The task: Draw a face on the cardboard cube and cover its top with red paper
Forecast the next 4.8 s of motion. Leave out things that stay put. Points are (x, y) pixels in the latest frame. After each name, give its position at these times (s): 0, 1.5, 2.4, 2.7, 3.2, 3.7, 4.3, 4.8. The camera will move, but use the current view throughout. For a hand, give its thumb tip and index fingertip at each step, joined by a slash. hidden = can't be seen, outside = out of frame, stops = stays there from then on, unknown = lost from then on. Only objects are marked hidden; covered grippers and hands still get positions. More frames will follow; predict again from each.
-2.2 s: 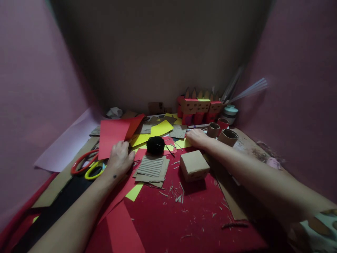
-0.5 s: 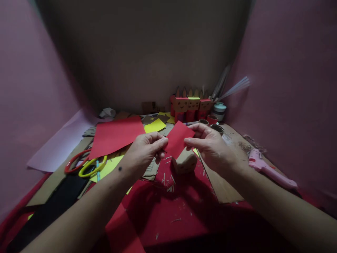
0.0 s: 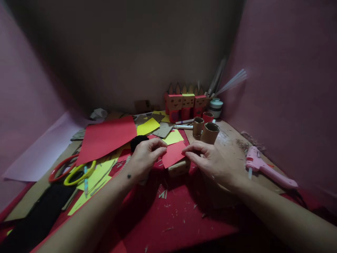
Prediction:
left hand: (169, 149)/(168, 151) (179, 163)/(175, 148) (175, 171)/(173, 149) (174, 168)/(172, 149) (174, 170)/(169, 146) (172, 168)/(169, 151) (173, 168)/(169, 151) (174, 171)/(174, 153)
right hand: (186, 154)/(182, 156) (184, 162)/(178, 150) (184, 162)/(179, 151) (184, 162)/(179, 153) (185, 163)/(179, 151) (185, 164)/(179, 150) stops

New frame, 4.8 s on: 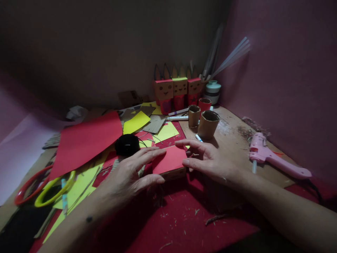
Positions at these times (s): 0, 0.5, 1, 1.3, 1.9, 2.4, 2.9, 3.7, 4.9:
small red paper square: (170, 160) (170, 158) (171, 155) (170, 153) (153, 148) (168, 158) (169, 155) (148, 142) (163, 162)
cardboard cube: (173, 173) (173, 173) (173, 173) (173, 173) (172, 167) (171, 174) (170, 173) (170, 165) (167, 175)
left hand: (167, 176)/(167, 153) (169, 170)/(167, 151) (159, 158)/(158, 149) (152, 153)/(149, 137) (160, 150)/(156, 158) (170, 154)/(162, 156) (172, 152)/(166, 150) (153, 146)/(145, 141) (157, 168)/(143, 189)
right hand: (181, 163)/(174, 146) (181, 160)/(176, 142) (183, 154)/(182, 144) (186, 154)/(182, 133) (175, 170)/(175, 133) (176, 172)/(169, 138) (175, 171)/(170, 139) (175, 173)/(169, 142) (175, 149)/(177, 154)

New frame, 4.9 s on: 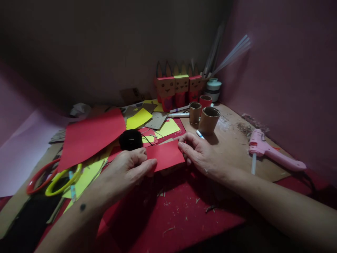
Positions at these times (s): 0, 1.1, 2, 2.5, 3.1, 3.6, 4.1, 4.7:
small red paper square: (165, 155) (165, 157) (156, 151) (154, 177) stops
cardboard cube: (170, 166) (169, 168) (169, 163) (178, 160) (177, 193) stops
long red paper strip: hidden hidden hidden outside outside (76, 229) (87, 222) (87, 212)
left hand: (160, 160)/(147, 179) (161, 160)/(146, 177) (149, 159)/(135, 176) (111, 188)/(107, 193) outside (95, 217)/(94, 225) (91, 200)/(93, 219) (107, 177)/(105, 182)
right hand: (177, 143)/(179, 148) (174, 166)/(169, 144) (174, 172)/(170, 140) (181, 169)/(181, 140) (187, 206)/(175, 168) (191, 206)/(174, 170) (195, 214)/(174, 163) (177, 145)/(174, 145)

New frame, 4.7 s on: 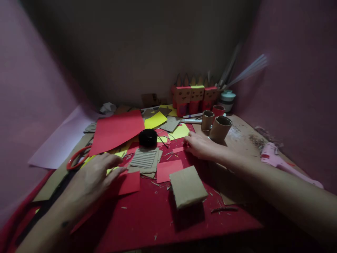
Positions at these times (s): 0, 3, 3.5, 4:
long red paper strip: (113, 188) (103, 200) stops
pink hot glue gun: (282, 163) hidden (216, 185) (217, 186)
left hand: (130, 164)/(126, 168) (189, 209)/(175, 175) (186, 205)/(179, 181) (187, 204)/(180, 184)

